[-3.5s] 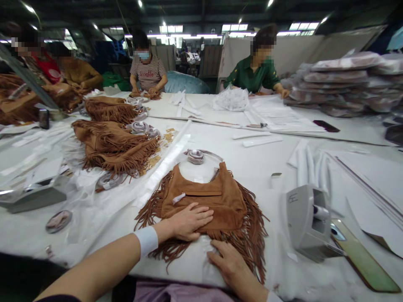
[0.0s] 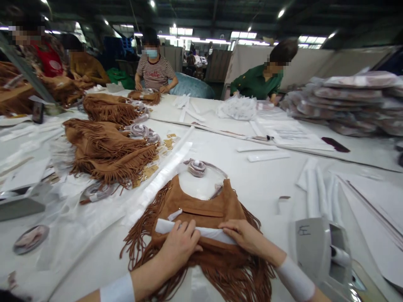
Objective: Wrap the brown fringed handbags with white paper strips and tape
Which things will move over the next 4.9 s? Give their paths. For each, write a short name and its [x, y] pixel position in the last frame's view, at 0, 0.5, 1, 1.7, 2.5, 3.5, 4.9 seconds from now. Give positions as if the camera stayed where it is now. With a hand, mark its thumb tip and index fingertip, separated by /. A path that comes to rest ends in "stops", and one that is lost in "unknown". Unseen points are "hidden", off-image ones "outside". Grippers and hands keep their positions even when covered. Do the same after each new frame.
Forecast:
folded white paper strip: [198, 232] [203, 232] [201, 233] [195, 228] [200, 230] [169, 224] [203, 231]
long translucent white paper strip: [198, 281] [198, 281] [198, 281] [198, 281] [201, 189] [200, 199] [199, 224]
left hand: [200, 247]/[195, 234] [198, 240]/[193, 239] [198, 234]/[196, 236] [195, 242]/[204, 233] [198, 243]/[204, 232] [193, 242]/[204, 234] [191, 242]/[202, 240]
right hand: [224, 228]/[218, 232] [213, 249]/[214, 227] [209, 235]/[210, 237] [213, 200]/[211, 203] [199, 189]/[201, 183] [205, 203]/[198, 202] [202, 199]/[202, 195]

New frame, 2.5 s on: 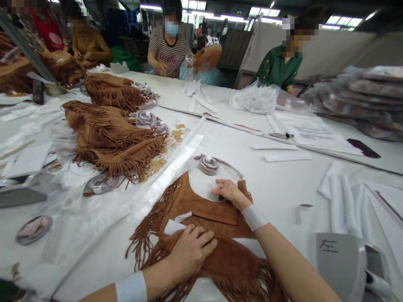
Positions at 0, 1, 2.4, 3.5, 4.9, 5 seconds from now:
folded white paper strip: [213, 237] [179, 228] [217, 241] [218, 238] [215, 241] [215, 241]
long translucent white paper strip: [214, 191] [217, 207] [212, 231] [217, 169] [211, 224] [211, 231]
left hand: [210, 253]/[217, 241] [205, 251]/[217, 243] [204, 252]/[216, 251] [202, 248]/[214, 243] [203, 263]/[216, 251] [203, 265]/[215, 253]
right hand: [211, 190]/[213, 183] [222, 211]/[214, 209] [215, 203]/[215, 197] [219, 168]/[219, 172] [217, 271]/[205, 264] [222, 252]/[215, 253]

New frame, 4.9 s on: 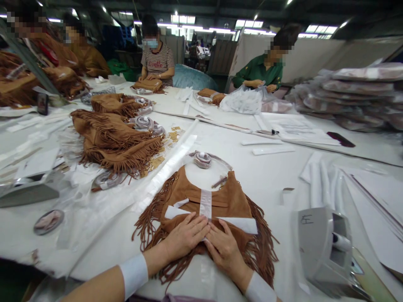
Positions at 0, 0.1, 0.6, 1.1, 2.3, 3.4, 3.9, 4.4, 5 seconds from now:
long translucent white paper strip: [206, 206] [206, 212] [205, 218] [206, 209] [207, 221] [206, 223] [207, 224] [207, 218] [207, 215]
left hand: [200, 238]/[210, 228] [200, 240]/[210, 229] [201, 243]/[213, 230] [208, 254]/[215, 232] [202, 252]/[212, 239] [205, 249]/[212, 238] [204, 254]/[212, 240] [202, 241]/[207, 228] [203, 233]/[205, 212]
right hand: [211, 240]/[201, 236] [214, 224]/[209, 228] [203, 205]/[199, 193] [209, 244]/[206, 222] [221, 295]/[213, 272] [214, 293]/[197, 277] [214, 277]/[200, 270] [215, 231]/[206, 230] [209, 212]/[208, 216]

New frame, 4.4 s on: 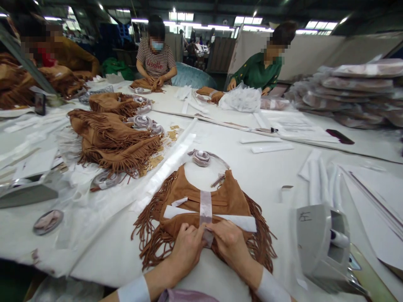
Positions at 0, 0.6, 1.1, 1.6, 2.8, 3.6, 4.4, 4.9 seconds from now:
piece of clear tape: hidden hidden hidden hidden [373, 287] [300, 267] [202, 201] [207, 200]
left hand: [201, 239]/[206, 226] [202, 232]/[204, 211] [202, 235]/[210, 227] [215, 268]/[212, 225] [212, 264]/[214, 234] [213, 265]/[214, 229] [217, 267]/[211, 225] [215, 264]/[212, 225]
right hand: [213, 229]/[205, 228] [208, 211]/[207, 215] [206, 211]/[208, 214] [208, 209]/[209, 210] [388, 297]/[375, 296] [291, 264]/[286, 264] [203, 207]/[207, 208] [203, 190]/[211, 193]

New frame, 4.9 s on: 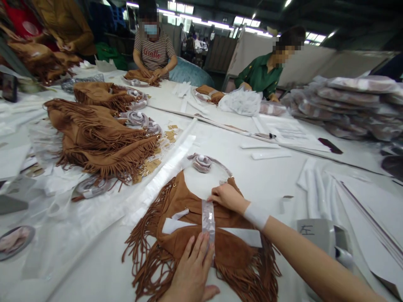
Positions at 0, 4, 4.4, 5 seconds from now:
long translucent white paper strip: [208, 225] [236, 133] stops
brown fringed suede handbag: [100, 128] [84, 80] [79, 179] outside
left hand: [218, 288]/[215, 244] outside unknown

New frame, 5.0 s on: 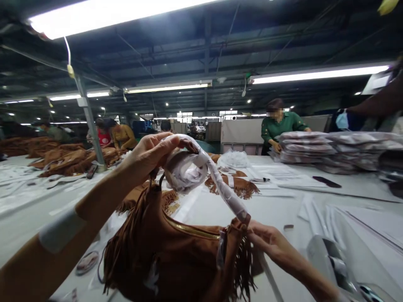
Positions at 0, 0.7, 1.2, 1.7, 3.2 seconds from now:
brown fringed suede handbag: [179, 260] outside outside [217, 266] [218, 246]
left hand: [180, 138]/[184, 149] [123, 127]/[144, 147] [144, 116]/[163, 133] [200, 182]/[199, 189] [186, 300]/[197, 281]
right hand: [246, 234]/[238, 236] [232, 258]/[228, 248] [287, 252]/[275, 243] [235, 214]/[239, 225] outside/[240, 294]

